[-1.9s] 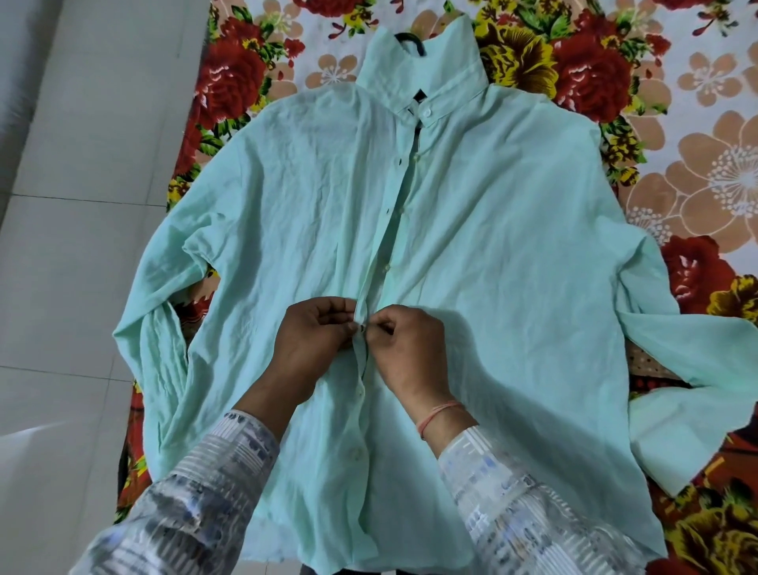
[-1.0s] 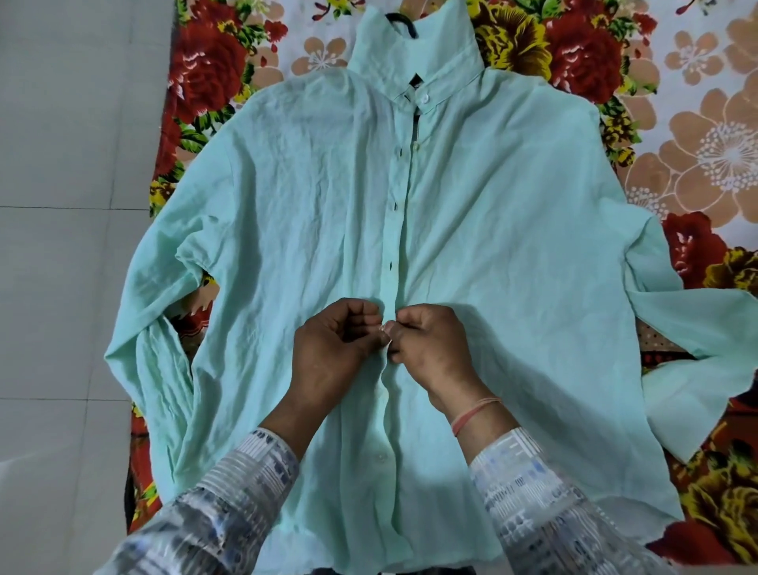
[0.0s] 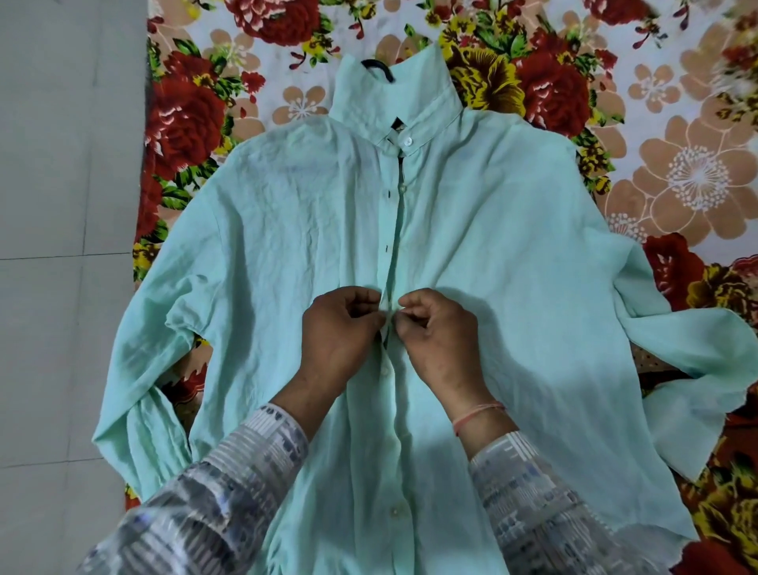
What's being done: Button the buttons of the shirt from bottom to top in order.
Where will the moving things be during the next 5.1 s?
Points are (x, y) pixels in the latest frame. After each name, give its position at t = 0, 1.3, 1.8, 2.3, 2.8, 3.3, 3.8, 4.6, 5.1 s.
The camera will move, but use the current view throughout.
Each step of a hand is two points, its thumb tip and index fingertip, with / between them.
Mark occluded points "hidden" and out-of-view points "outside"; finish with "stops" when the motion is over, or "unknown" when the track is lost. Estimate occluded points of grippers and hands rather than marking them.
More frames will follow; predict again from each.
mint green button-up shirt: (388, 332) (394, 326) (393, 325) (391, 324) (391, 324) (392, 326) (393, 322) (387, 312) (387, 314)
left hand: (381, 315)/(378, 300) (383, 315)/(377, 297) (369, 290)/(371, 277) (376, 251)/(374, 241) (375, 252)/(384, 242) (389, 251)/(383, 238) (372, 240)/(378, 235) (368, 197)/(373, 175) (368, 198)/(377, 178)
right hand: (401, 313)/(398, 305) (395, 301)/(414, 322) (408, 294)/(396, 301) (393, 250)/(388, 246) (398, 242)/(390, 252) (400, 235)/(411, 256) (401, 224)/(400, 235) (397, 186)/(391, 185) (391, 186)/(385, 186)

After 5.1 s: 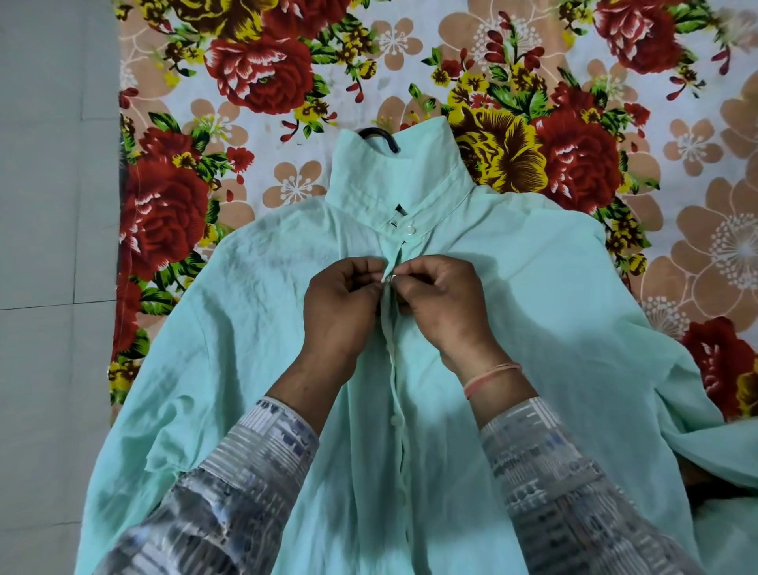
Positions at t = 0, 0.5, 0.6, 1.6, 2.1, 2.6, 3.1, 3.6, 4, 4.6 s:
left hand: (373, 292)/(382, 270) (391, 289)/(386, 275) (391, 289)/(386, 275) (389, 285)/(380, 270) (389, 232)/(393, 217) (395, 231)/(393, 219) (396, 228)/(393, 220) (378, 219)/(382, 213) (384, 242)/(382, 215) (377, 239)/(381, 224)
right hand: (399, 281)/(392, 281) (407, 279)/(393, 282) (400, 277)/(394, 285) (416, 269)/(419, 257) (414, 234)/(410, 236) (426, 218)/(421, 216) (414, 214)/(407, 218) (419, 218)/(416, 226) (401, 220)/(395, 228) (400, 235)/(396, 235)

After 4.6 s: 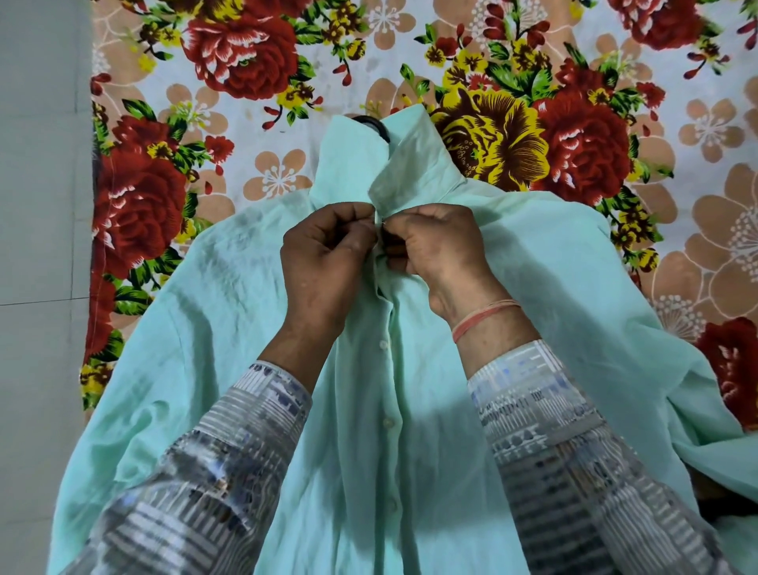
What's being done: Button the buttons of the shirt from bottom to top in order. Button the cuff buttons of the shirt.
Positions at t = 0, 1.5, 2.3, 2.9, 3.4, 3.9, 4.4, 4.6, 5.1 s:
mint green button-up shirt: (392, 441) (396, 436) (394, 449) (394, 449) (354, 456) (387, 502) (437, 540) (388, 521) (404, 513)
left hand: (364, 234)/(367, 218) (367, 248)/(374, 222) (353, 254)/(357, 217) (452, 340)/(455, 289) (710, 515)/(727, 482) outside outside outside outside
right hand: (388, 230)/(383, 229) (398, 223)/(390, 229) (401, 245)/(411, 210) (477, 313)/(491, 273) (756, 526)/outside outside outside outside outside

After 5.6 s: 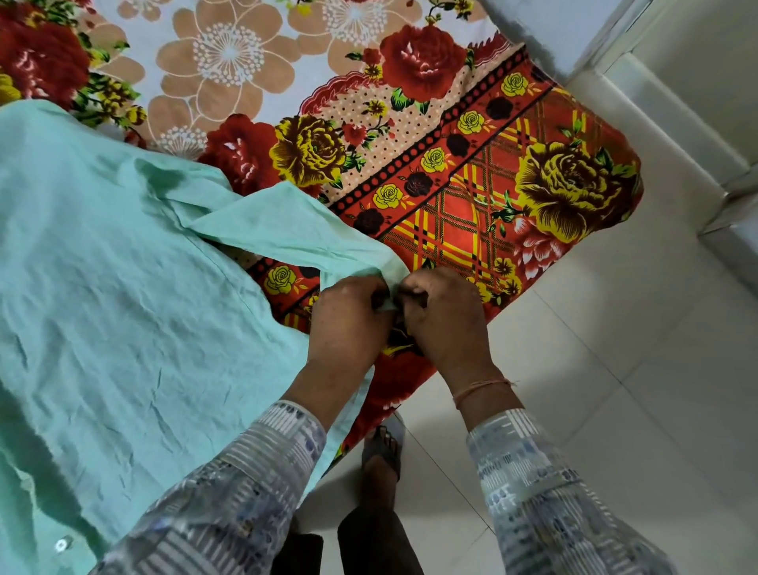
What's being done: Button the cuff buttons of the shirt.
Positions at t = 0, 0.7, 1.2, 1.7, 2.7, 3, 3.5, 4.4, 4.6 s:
mint green button-up shirt: (47, 424) (35, 428) (35, 427) (37, 424) (47, 430) (41, 428) (28, 429) stops
left hand: (387, 305)/(384, 302) (355, 288)/(377, 281) (365, 295)/(365, 280) (373, 296)/(369, 283) (393, 316)/(371, 279) (356, 306)/(370, 276) (338, 271)/(350, 261) (338, 280)/(341, 264) (347, 293)/(338, 256)
right hand: (406, 294)/(404, 283) (391, 287)/(382, 274) (388, 291)/(381, 277) (389, 294)/(393, 273) (407, 305)/(396, 286) (393, 299)/(383, 290) (380, 278)/(366, 266) (360, 275)/(361, 261) (371, 266)/(374, 260)

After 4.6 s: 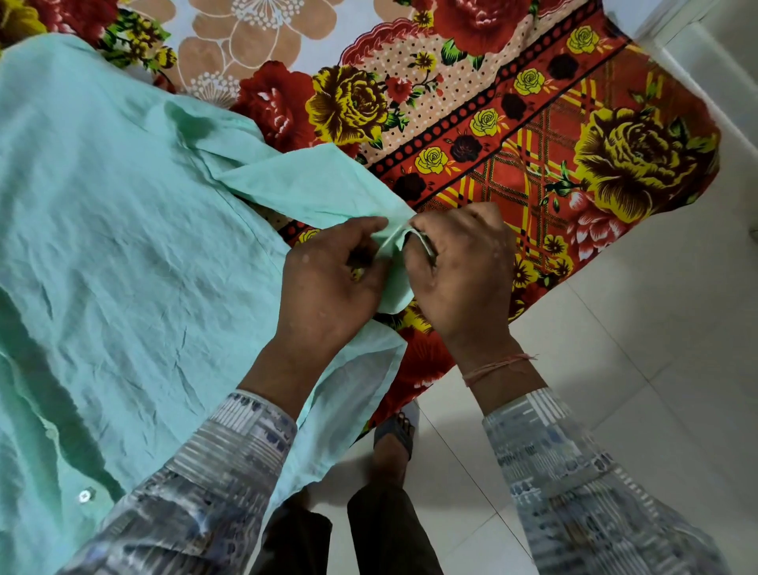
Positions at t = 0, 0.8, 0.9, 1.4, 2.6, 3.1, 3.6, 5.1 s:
mint green button-up shirt: (55, 379) (64, 379) (61, 379) (19, 392) outside outside outside outside
left hand: (386, 261)/(379, 219) (382, 295)/(407, 285) (413, 312)/(416, 301) (374, 239)/(379, 225) outside outside outside outside
right hand: (415, 232)/(417, 227) (450, 272)/(450, 227) (449, 282)/(450, 235) (433, 253)/(427, 211) outside outside outside outside

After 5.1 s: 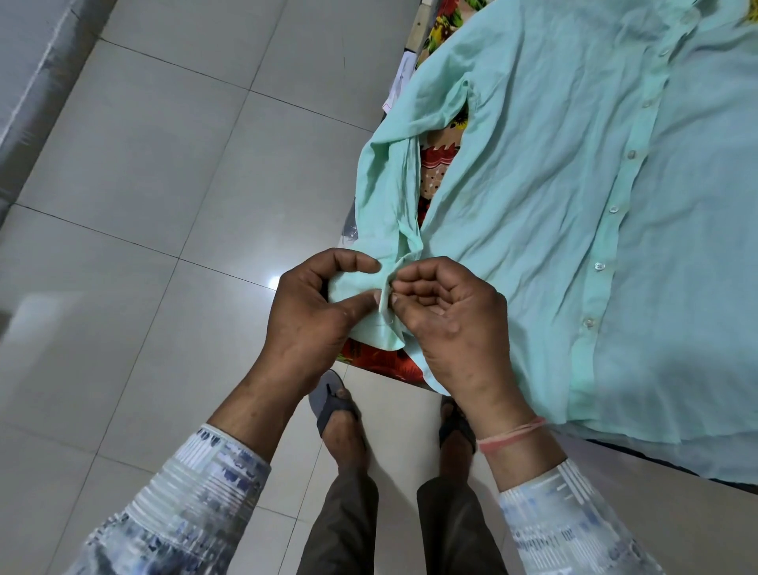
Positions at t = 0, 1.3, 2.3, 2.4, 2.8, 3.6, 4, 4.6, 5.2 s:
mint green button-up shirt: (623, 181) (617, 187) (616, 187) (614, 187) (615, 191) (643, 199) (662, 213) (676, 217) (671, 216)
left hand: (379, 299)/(375, 274) (378, 296)/(375, 284) (386, 286)/(388, 280) (384, 287)/(388, 282) (376, 278)/(383, 267) (394, 305)/(395, 286) (393, 310)/(393, 299) (406, 304)/(415, 293) (400, 340)/(402, 301)
right hand: (392, 296)/(398, 279) (385, 304)/(393, 296) (396, 304)/(404, 296) (398, 303)/(400, 293) (386, 300)/(387, 288) (440, 294)/(427, 283) (410, 327)/(410, 313) (433, 311)/(431, 286) (457, 294)/(468, 260)

